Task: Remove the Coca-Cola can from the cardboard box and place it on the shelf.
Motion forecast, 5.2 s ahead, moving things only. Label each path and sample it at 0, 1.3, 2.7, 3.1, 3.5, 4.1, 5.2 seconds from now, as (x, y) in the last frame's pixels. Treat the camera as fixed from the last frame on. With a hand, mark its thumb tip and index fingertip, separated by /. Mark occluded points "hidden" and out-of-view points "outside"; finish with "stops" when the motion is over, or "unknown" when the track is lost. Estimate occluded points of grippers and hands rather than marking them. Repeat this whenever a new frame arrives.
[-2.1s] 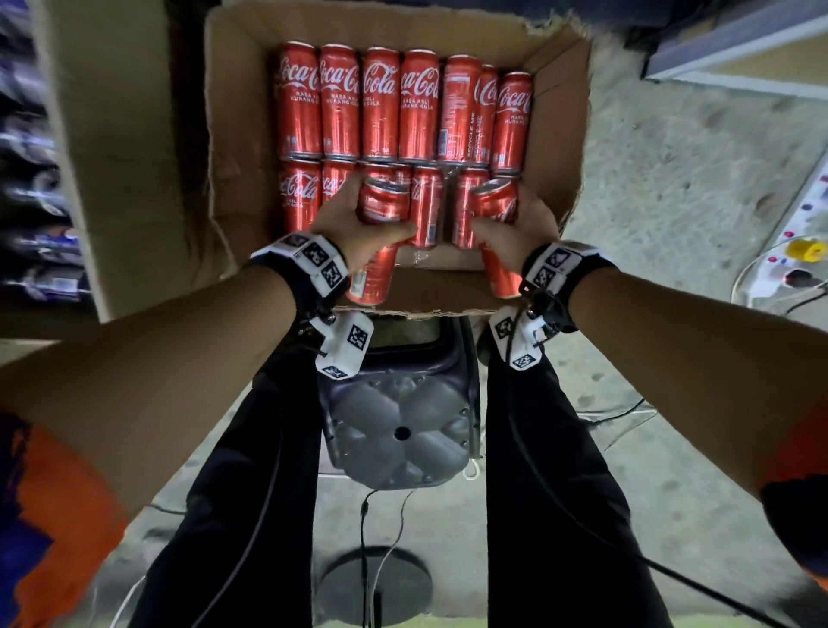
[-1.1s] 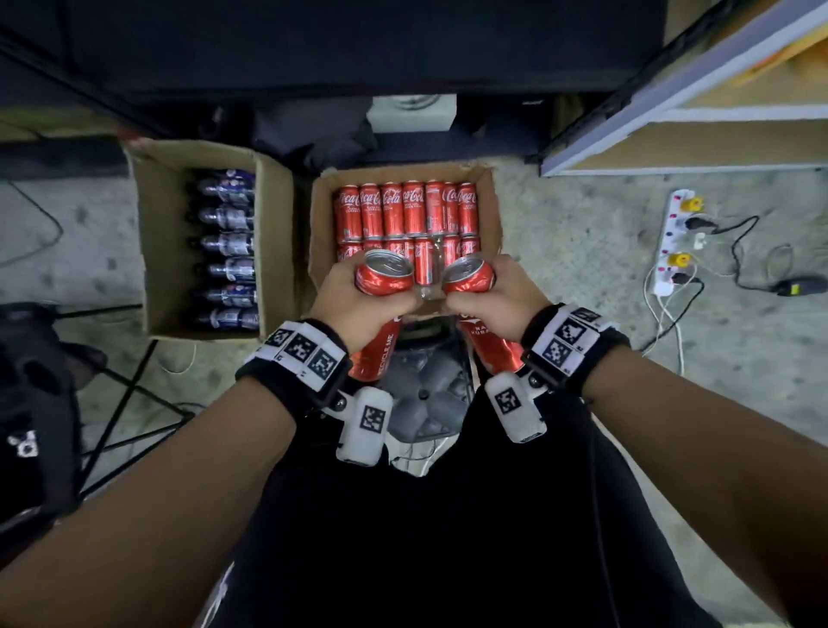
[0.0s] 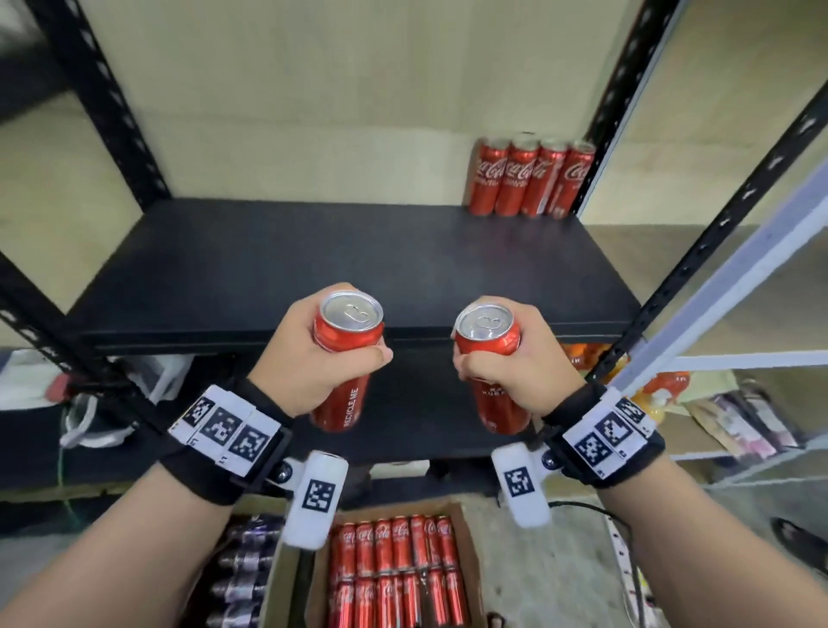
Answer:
red Coca-Cola can: (343, 363) (417, 234) (449, 245) (446, 233) (442, 208) (437, 183) (437, 174)
red Coca-Cola can: (493, 369) (484, 245) (482, 254) (477, 240) (469, 215) (462, 186) (456, 176)
left hand: (388, 351)/(371, 329) (447, 226)/(431, 204) (454, 250)/(464, 212) (451, 236)/(458, 203) (444, 207)/(450, 175) (436, 181)/(443, 155) (441, 167)/(450, 125)
right hand: (457, 361)/(465, 340) (469, 226)/(475, 211) (493, 246)/(472, 209) (487, 230)/(472, 202) (476, 204)/(469, 175) (473, 177)/(471, 152) (464, 160)/(461, 124)

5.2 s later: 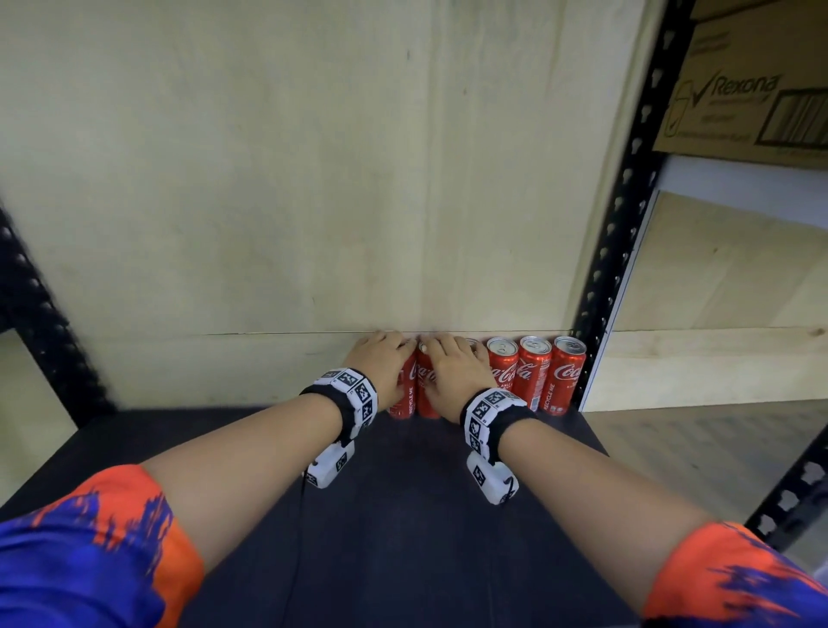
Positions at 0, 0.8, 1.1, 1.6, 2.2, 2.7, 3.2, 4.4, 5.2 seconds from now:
left hand: (403, 381)/(413, 334) (149, 524)/(155, 441) outside outside outside outside outside outside outside
right hand: (427, 376)/(424, 335) (321, 495)/(364, 415) outside/(311, 586) outside outside outside outside outside outside

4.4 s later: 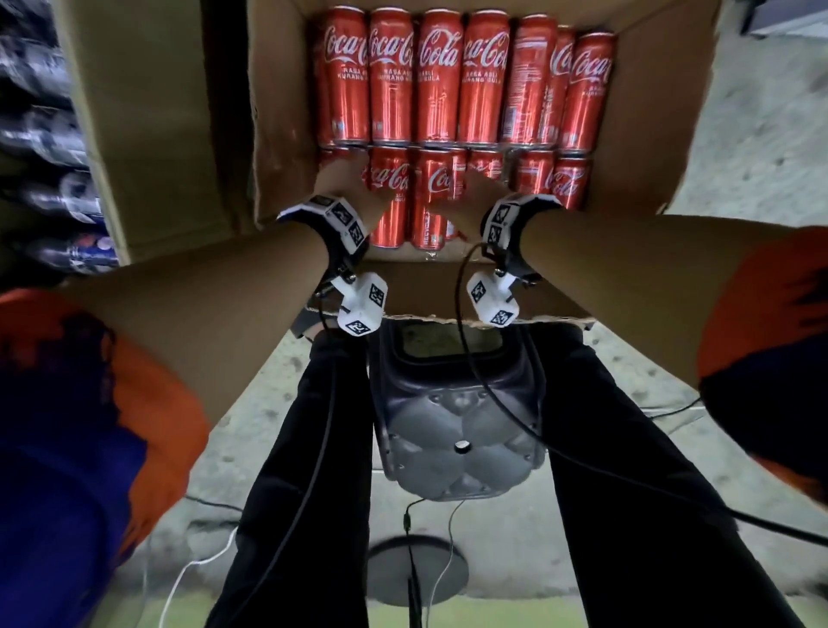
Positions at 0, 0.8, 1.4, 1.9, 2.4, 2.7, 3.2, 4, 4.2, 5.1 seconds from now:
red Coca-Cola can: (389, 197) (406, 198) (420, 223) (450, 343) hidden hidden hidden hidden hidden hidden
red Coca-Cola can: (436, 198) (472, 200) (526, 237) (633, 332) hidden hidden hidden hidden hidden hidden
left hand: (392, 178)/(384, 175) (421, 187)/(392, 163) (450, 214)/(415, 167) (516, 317)/(482, 274) unknown
right hand: (423, 208)/(442, 197) (438, 186)/(482, 166) (491, 221)/(514, 178) (568, 299)/(586, 265) unknown

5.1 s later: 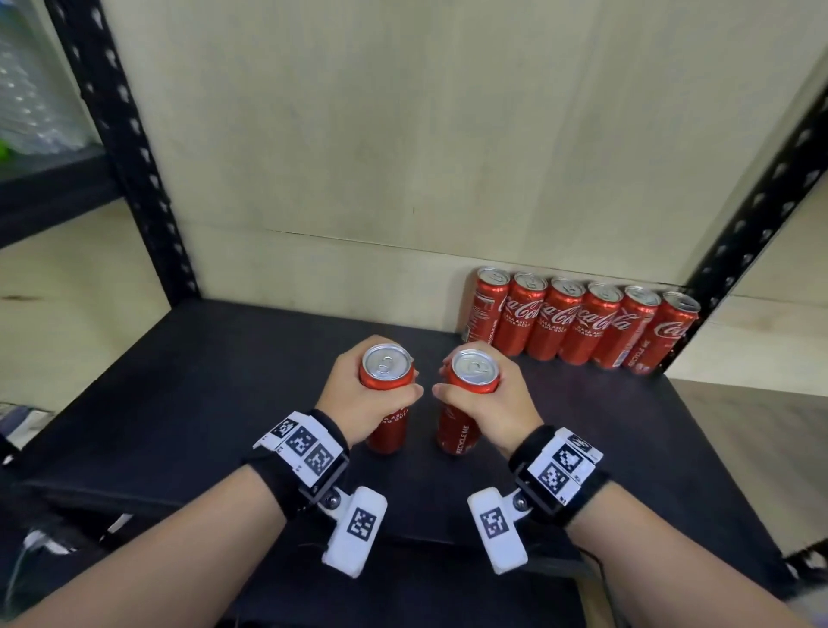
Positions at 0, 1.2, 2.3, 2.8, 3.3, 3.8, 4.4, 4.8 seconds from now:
red Coca-Cola can: (387, 399) (402, 405) (422, 330) (420, 306) (420, 303) (423, 304) (413, 302) (413, 302)
red Coca-Cola can: (466, 401) (454, 410) (454, 331) (447, 311) (448, 309) stops
left hand: (419, 392)/(405, 368) (399, 417)/(421, 366) (420, 331)/(432, 295) (409, 308)/(435, 268) (412, 298)/(440, 250) (423, 304)/(436, 258) (345, 312)/(336, 269) (202, 453)/(207, 385)
right hand: (435, 391)/(449, 370) (455, 422)/(440, 362) (456, 341)/(458, 305) (451, 313)/(451, 263) (456, 305)/(457, 263) (444, 304)/(453, 266) (414, 327)/(442, 280) (345, 471)/(402, 391)

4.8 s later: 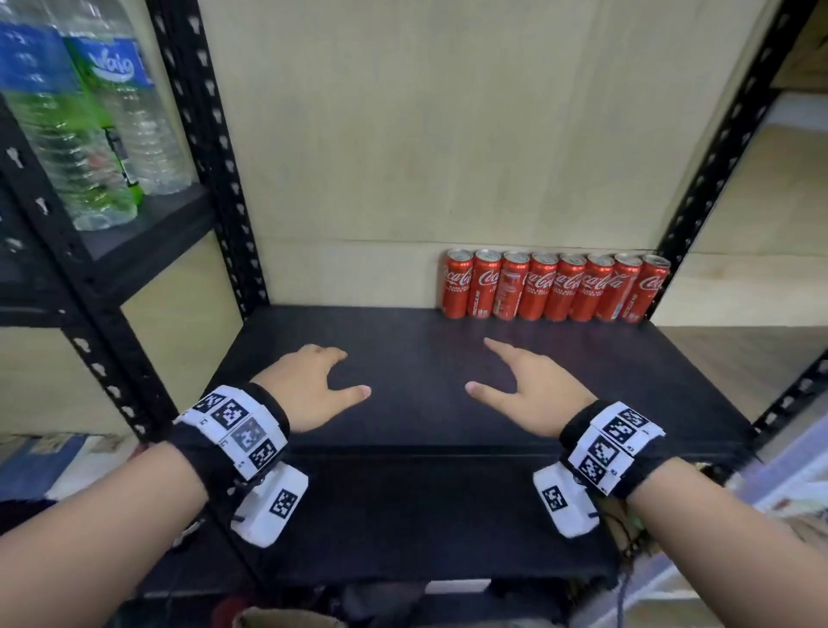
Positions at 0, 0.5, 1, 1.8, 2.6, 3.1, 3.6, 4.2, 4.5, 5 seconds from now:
left hand: (369, 386)/(345, 350) (375, 558)/(356, 505) outside outside outside outside outside outside outside outside
right hand: (470, 383)/(488, 334) (521, 569)/(529, 514) outside outside outside outside outside outside outside outside

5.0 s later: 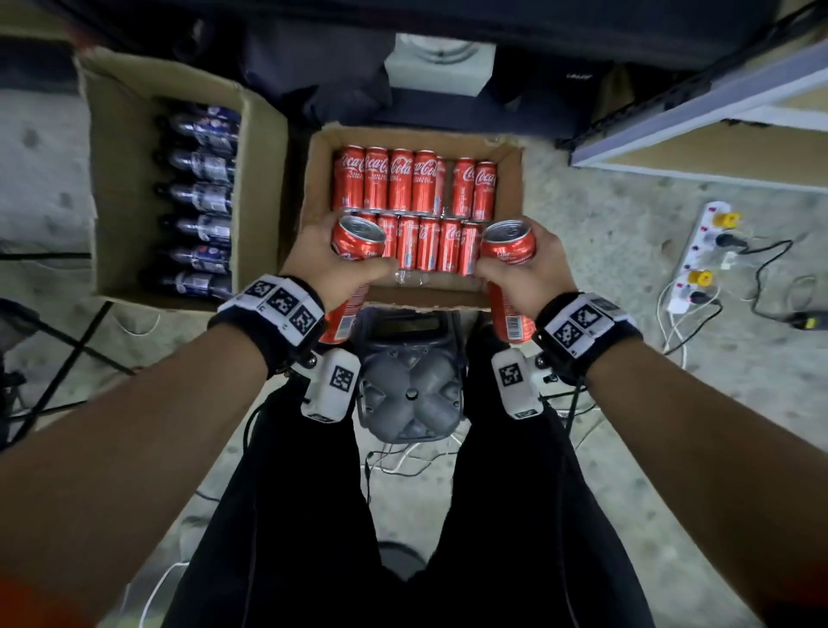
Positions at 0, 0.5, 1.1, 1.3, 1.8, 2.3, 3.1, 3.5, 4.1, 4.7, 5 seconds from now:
red Coca-Cola can: (348, 280) (244, 164) hidden hidden hidden hidden hidden hidden hidden hidden hidden
red Coca-Cola can: (511, 281) outside hidden hidden hidden hidden hidden hidden hidden hidden hidden
left hand: (395, 267)/(372, 228) (470, 141)/outside unknown
right hand: (474, 269)/(489, 237) (632, 254)/(702, 145) unknown

